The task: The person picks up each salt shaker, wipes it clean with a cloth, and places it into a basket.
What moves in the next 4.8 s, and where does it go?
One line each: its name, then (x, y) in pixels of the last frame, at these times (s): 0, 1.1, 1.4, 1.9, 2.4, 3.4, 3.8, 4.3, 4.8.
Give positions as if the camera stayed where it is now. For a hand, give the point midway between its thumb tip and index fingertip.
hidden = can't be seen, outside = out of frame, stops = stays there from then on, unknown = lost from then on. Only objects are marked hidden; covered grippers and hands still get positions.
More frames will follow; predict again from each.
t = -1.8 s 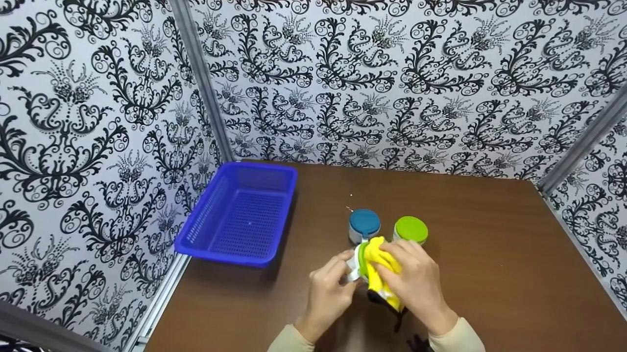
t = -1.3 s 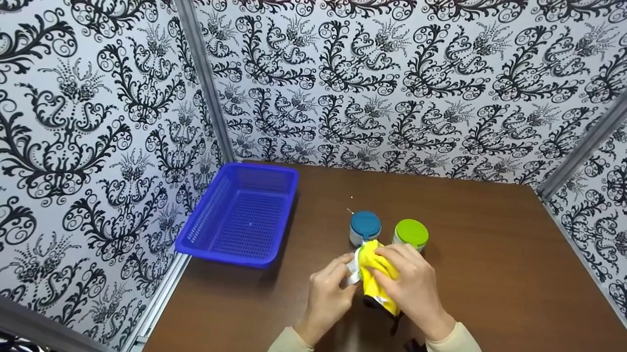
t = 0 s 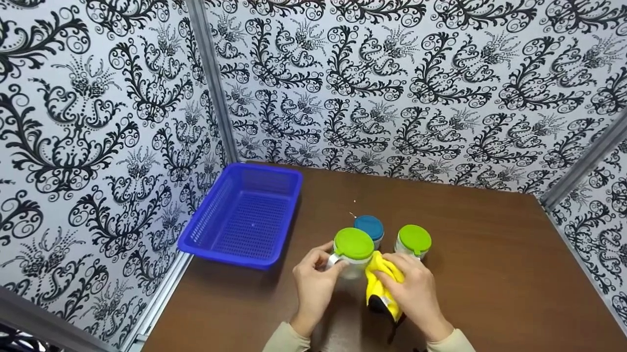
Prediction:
shaker with green lid: (353, 250) (330, 215) (305, 192) (267, 168) (252, 187) (247, 198) stops
yellow cloth: (382, 284) (398, 280) (410, 279) (415, 287) (421, 292) (425, 286) (422, 281) (418, 281) (414, 285)
left hand: (344, 265) (317, 230) (296, 200) (262, 178) (249, 196) (240, 210) (248, 192) (317, 210) (364, 246)
right hand: (380, 268) (398, 264) (410, 264) (416, 271) (422, 275) (425, 269) (422, 265) (418, 263) (417, 268)

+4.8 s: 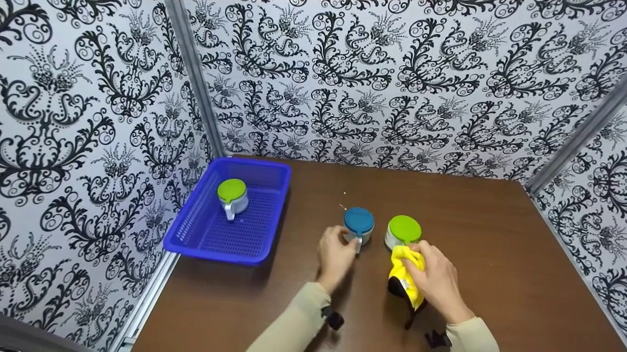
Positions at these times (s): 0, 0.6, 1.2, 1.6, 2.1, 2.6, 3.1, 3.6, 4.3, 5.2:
yellow cloth: (405, 276) (401, 270) (393, 270) (379, 262) (372, 266) (370, 268) (378, 250) (375, 257) (371, 265) (373, 251)
left hand: (355, 239) (358, 245) (352, 245) (359, 247) (355, 236) (353, 240) (351, 244) (350, 246) (344, 245) (342, 250)
right hand: (407, 259) (401, 255) (392, 256) (379, 248) (373, 255) (373, 255) (386, 240) (381, 246) (374, 254) (378, 241)

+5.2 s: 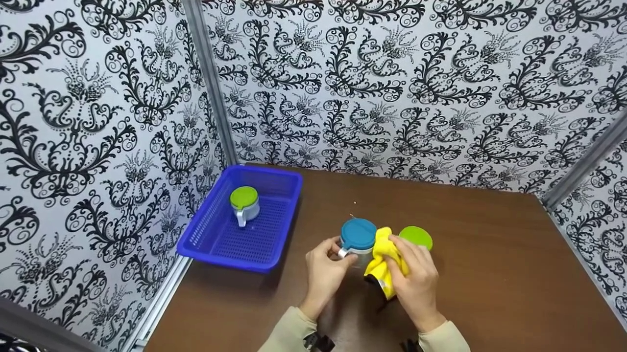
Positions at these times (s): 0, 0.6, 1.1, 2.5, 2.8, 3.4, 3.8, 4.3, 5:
shaker with blue lid: (359, 241) (358, 241) (360, 244) (365, 242) (365, 242) (362, 245) (363, 246) (364, 253) (366, 252)
yellow cloth: (383, 261) (384, 276) (384, 279) (393, 263) (392, 268) (390, 269) (391, 269) (394, 256) (391, 275)
right hand: (388, 251) (385, 264) (386, 267) (396, 248) (393, 253) (391, 256) (392, 256) (397, 247) (391, 257)

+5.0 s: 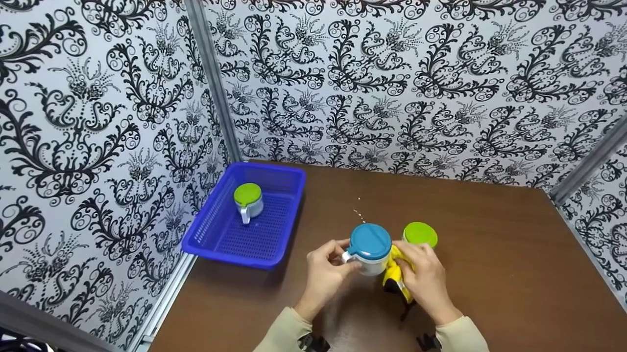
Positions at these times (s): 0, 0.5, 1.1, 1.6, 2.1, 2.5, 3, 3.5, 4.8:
shaker with blue lid: (370, 248) (370, 248) (371, 254) (370, 255) (366, 252) (364, 254) (370, 262) (373, 268) (372, 271)
yellow cloth: (396, 272) (397, 268) (399, 252) (398, 258) (391, 280) (392, 280) (400, 252) (394, 250) (397, 287)
right hand: (395, 254) (400, 254) (402, 242) (398, 245) (390, 260) (390, 262) (402, 243) (395, 246) (386, 259)

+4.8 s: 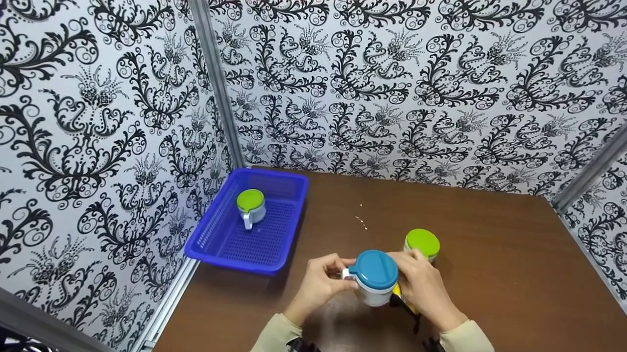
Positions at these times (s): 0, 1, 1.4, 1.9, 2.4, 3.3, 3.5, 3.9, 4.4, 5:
shaker with blue lid: (374, 277) (382, 296) (383, 301) (377, 289) (369, 273) (360, 262) (359, 261) (359, 257) (359, 263) (365, 266)
yellow cloth: (399, 293) (389, 264) (388, 268) (400, 301) (396, 294) (394, 276) (389, 278) (372, 285) (385, 281) (397, 276)
left hand: (355, 282) (360, 296) (360, 301) (354, 290) (350, 281) (348, 274) (348, 273) (351, 269) (352, 271) (352, 277)
right hand: (388, 265) (391, 263) (391, 267) (382, 277) (392, 272) (387, 258) (381, 262) (365, 273) (377, 267) (391, 260)

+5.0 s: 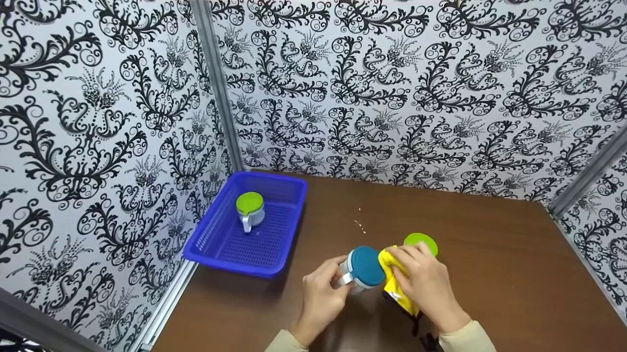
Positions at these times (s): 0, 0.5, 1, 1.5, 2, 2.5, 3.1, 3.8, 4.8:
yellow cloth: (396, 280) (390, 285) (374, 293) (388, 283) (397, 283) (393, 286) (375, 292) (388, 282) (390, 279)
right hand: (389, 263) (382, 267) (368, 278) (381, 267) (390, 264) (383, 268) (370, 277) (381, 267) (380, 265)

